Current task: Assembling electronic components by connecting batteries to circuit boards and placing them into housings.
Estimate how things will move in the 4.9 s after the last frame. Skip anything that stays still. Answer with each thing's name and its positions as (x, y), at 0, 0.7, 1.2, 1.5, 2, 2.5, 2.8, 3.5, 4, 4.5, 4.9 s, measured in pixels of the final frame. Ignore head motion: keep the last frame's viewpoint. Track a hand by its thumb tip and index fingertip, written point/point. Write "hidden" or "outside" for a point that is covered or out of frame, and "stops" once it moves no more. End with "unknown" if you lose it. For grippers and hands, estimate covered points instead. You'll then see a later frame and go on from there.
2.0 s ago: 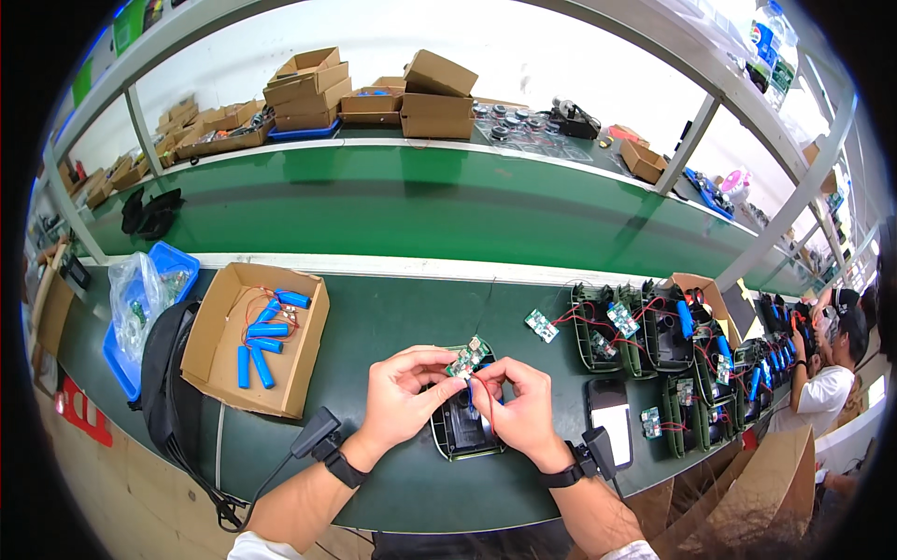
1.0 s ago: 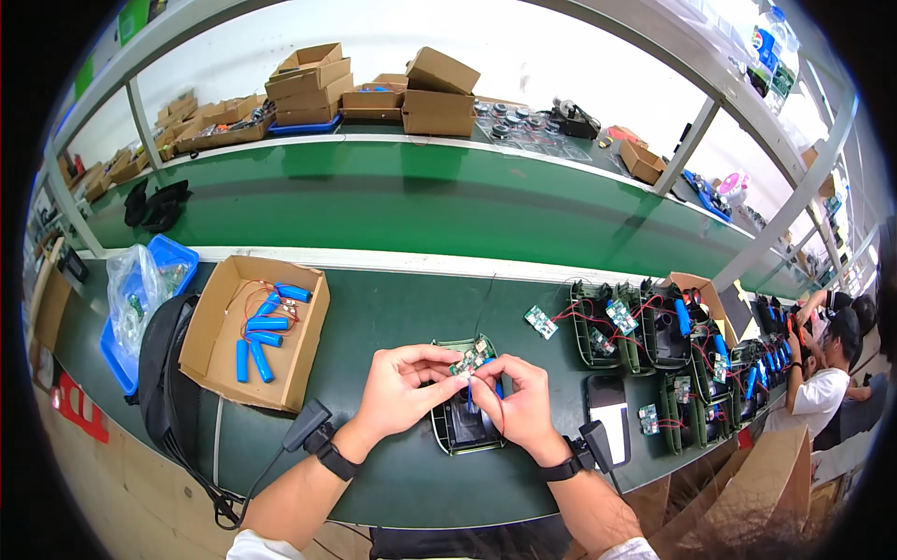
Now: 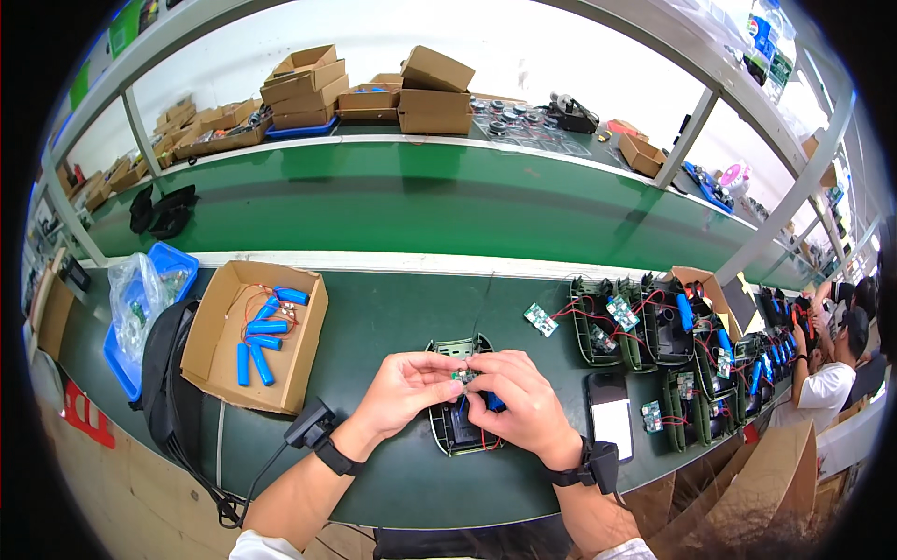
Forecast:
small green circuit board: (464, 374) (455, 354) (440, 347) (452, 350) (450, 349) (448, 352) (457, 363) (461, 368) (462, 367) (461, 385) (452, 399)
left hand: (455, 386)/(461, 363) (443, 368)/(449, 335) (434, 362)/(446, 332) (436, 361)/(444, 334) (439, 357)/(442, 331) (442, 359)/(444, 330) (451, 365)/(452, 337) (458, 374)/(457, 344) (457, 376)/(459, 344) (459, 380)/(465, 345) (455, 381)/(463, 373)
right hand: (474, 393)/(475, 385) (503, 350)/(499, 334) (507, 328)/(504, 313) (475, 345)/(474, 326) (525, 336)/(521, 325) (483, 363)/(483, 359) (479, 371)/(482, 368) (476, 375)/(483, 374) (475, 378)/(482, 375) (483, 392)/(472, 380) (472, 398)/(464, 387)

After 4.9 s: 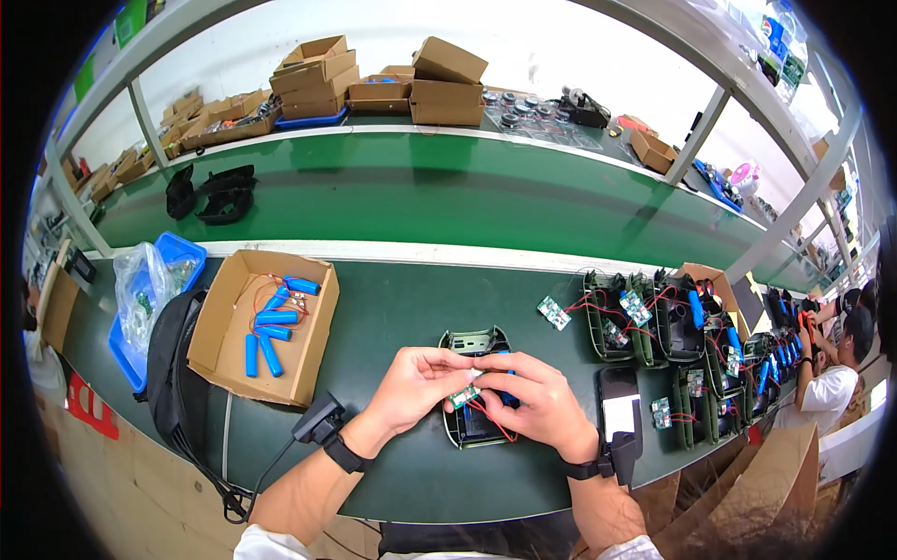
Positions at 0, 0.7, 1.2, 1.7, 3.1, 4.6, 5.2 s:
small green circuit board: (465, 392) (427, 348) (442, 357) (451, 335) hidden hidden hidden
blue cylindrical battery with wires: (507, 388) hidden hidden (550, 330) (589, 296) stops
dark green and black plastic housing: (478, 395) (473, 380) (491, 360) (514, 339) (563, 305) stops
left hand: (468, 374)/(477, 366) (412, 326)/(417, 320) (423, 331)/(427, 322) (435, 339)/(424, 306) (406, 324)/(404, 322) (502, 320)/(494, 323) (497, 321)/(488, 326)
right hand: (486, 391)/(479, 380) (446, 412)/(492, 324) (451, 389)/(497, 318) (477, 362)/(530, 304) (523, 443)/(533, 418) (627, 490)/(621, 473) (629, 491)/(619, 475)

